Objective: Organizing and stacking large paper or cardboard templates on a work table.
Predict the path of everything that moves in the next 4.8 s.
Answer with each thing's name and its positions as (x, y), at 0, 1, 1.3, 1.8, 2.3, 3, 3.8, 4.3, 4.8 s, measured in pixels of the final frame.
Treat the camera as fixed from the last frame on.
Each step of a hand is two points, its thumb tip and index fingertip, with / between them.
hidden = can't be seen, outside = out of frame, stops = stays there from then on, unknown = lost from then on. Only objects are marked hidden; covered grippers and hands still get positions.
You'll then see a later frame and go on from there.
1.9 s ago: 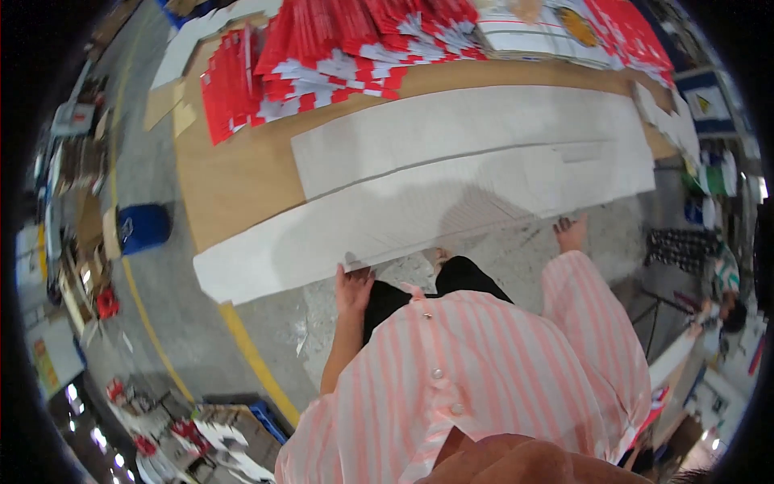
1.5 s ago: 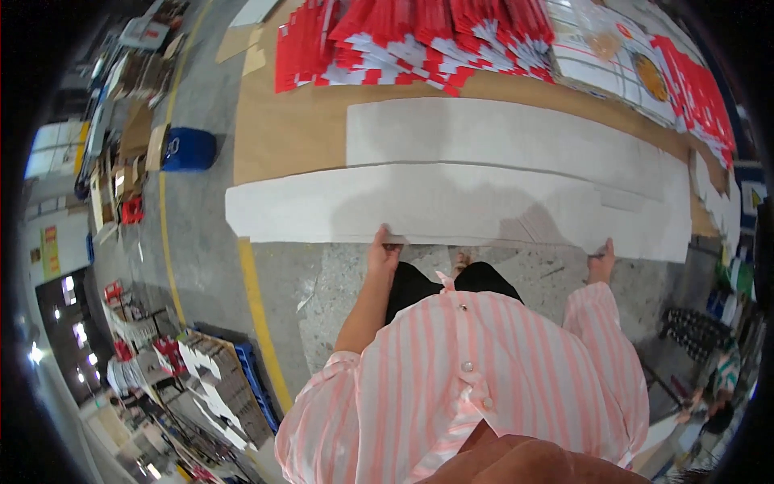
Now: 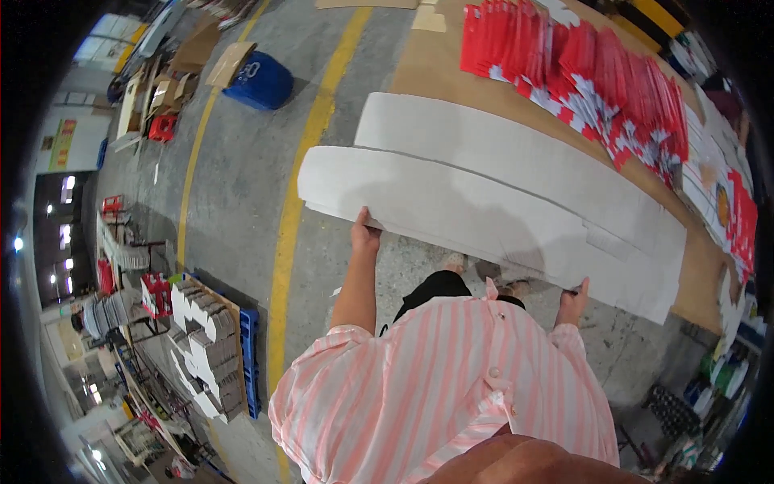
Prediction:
fanned stack of long white cardboard templates: (502, 200) (509, 208) (514, 204) (530, 210) (539, 212) (556, 221) (557, 223) (546, 220) (537, 211)
left hand: (364, 209)/(367, 207) (375, 224)/(360, 218) (487, 244)/(485, 231) (465, 218)/(466, 215) (521, 258)/(520, 249) (530, 258)/(525, 255) (530, 260)/(522, 254) (524, 263)/(517, 258) (475, 217)/(475, 213)
right hand: (584, 279)/(582, 272) (587, 280)/(581, 274) (583, 296)/(581, 300) (616, 272)/(622, 265) (615, 273)/(621, 266) (631, 267)/(645, 256) (635, 271)/(649, 260) (632, 269)/(645, 256) (640, 269)/(652, 257)

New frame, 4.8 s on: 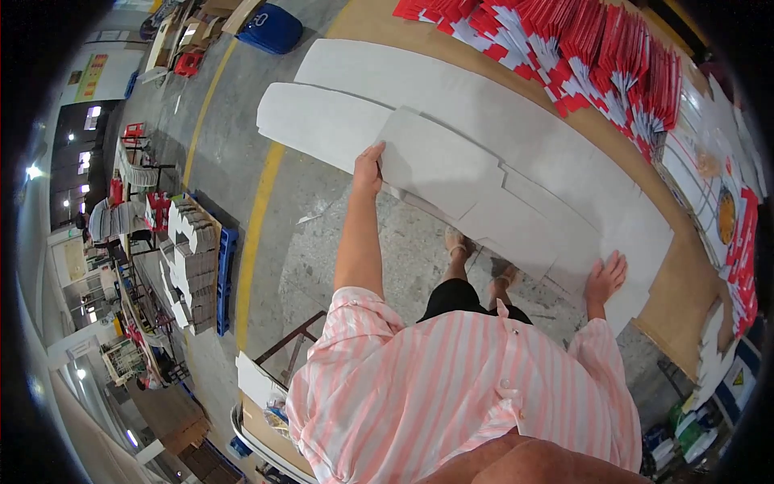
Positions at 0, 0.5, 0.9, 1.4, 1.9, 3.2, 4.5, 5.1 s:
fanned stack of long white cardboard templates: (484, 163) (486, 165) (509, 176) (487, 171) (499, 173) (519, 183) (523, 186) (505, 178)
left hand: (381, 145)/(388, 144) (384, 139)/(392, 142) (383, 143)/(387, 148) (377, 146)/(387, 145) (404, 184)/(432, 177) (444, 201)/(446, 200) (452, 203)/(456, 206) (451, 215)/(452, 226)

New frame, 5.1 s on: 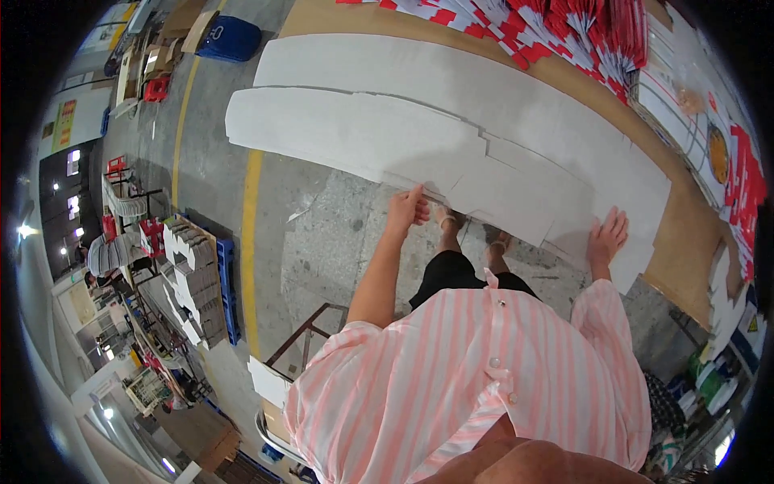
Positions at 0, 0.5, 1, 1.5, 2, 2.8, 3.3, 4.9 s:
fanned stack of long white cardboard templates: (472, 139) (472, 138) (499, 146) (505, 146) (544, 168) (505, 152) (475, 135) (416, 127)
left hand: (422, 187)/(427, 197) (409, 146)/(400, 143) (403, 141)/(406, 148) (406, 145)/(410, 139) (569, 118)/(584, 113) (524, 57)/(523, 56) (487, 73)/(498, 72) (428, 114)/(438, 117)

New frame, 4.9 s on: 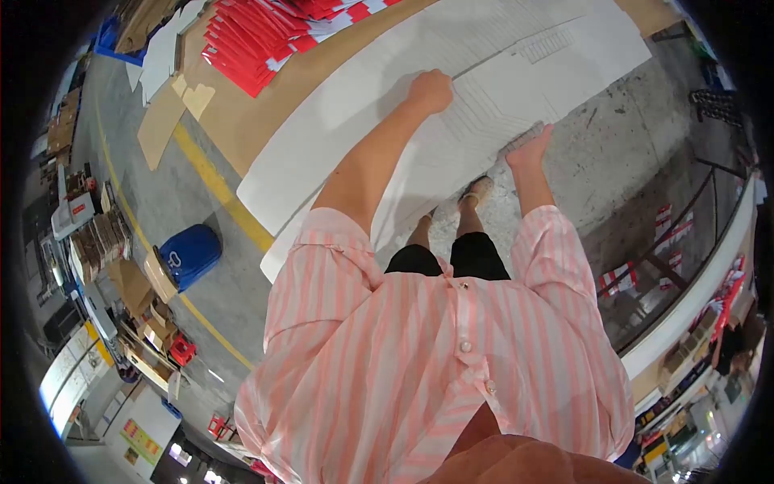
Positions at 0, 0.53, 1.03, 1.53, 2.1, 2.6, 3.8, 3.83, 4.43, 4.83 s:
fanned stack of long white cardboard templates: (441, 109) (432, 115) (430, 114) (423, 116) (410, 130) (397, 137) (427, 112) stops
left hand: (441, 89)/(446, 85) (412, 111)/(414, 109) (403, 112)/(411, 106) (381, 129)/(389, 124) (337, 170)/(340, 165) (337, 187)/(338, 184) (398, 126)/(394, 122) (399, 126)/(395, 122) (395, 127)/(392, 124) (396, 130)/(389, 126)
right hand: (550, 126)/(528, 121) (537, 135)/(508, 127) (537, 131)/(508, 118) (523, 141)/(496, 127) (469, 190)/(463, 187) (407, 254)/(413, 244) (480, 170)/(484, 144) stops

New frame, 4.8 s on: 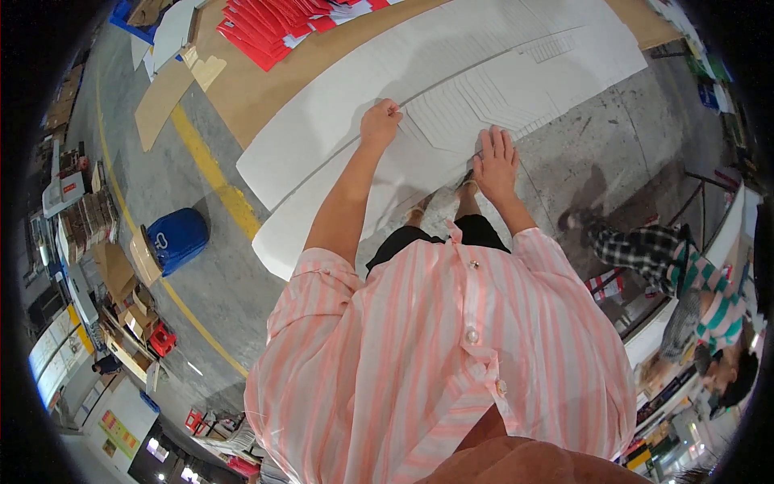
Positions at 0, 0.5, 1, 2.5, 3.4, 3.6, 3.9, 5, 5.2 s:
fanned stack of long white cardboard templates: (435, 99) (438, 96) (443, 93) (438, 96) (440, 94) (438, 93) (437, 92) (472, 61) (494, 49)
left hand: (401, 115)/(394, 111) (398, 100)/(395, 95) (439, 88)/(441, 86) (463, 101)/(474, 96) (450, 116)/(460, 111) (450, 117)/(460, 111) (447, 116)/(457, 110) (454, 75)/(451, 78) (502, 32)/(508, 31)
right hand: (479, 159)/(485, 133) (481, 160)/(490, 133) (499, 144)/(510, 121) stops

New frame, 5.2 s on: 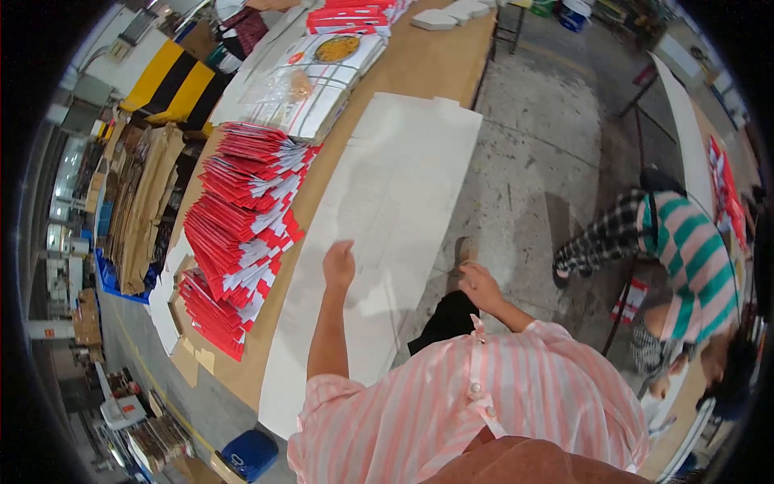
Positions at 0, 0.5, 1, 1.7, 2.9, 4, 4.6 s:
thick stack of die-cut cardboard box blanks: (457, 12) (457, 12) (457, 12) (457, 12) outside outside outside
left hand: (347, 251)/(351, 244) (347, 149)/(343, 140) (350, 151)/(345, 144) (415, 68)/(406, 64) (454, 5)/(455, 12) outside outside
right hand: (461, 286)/(461, 271) (488, 181)/(488, 177) (492, 174)/(494, 175) (519, 65)/(516, 66) outside outside outside

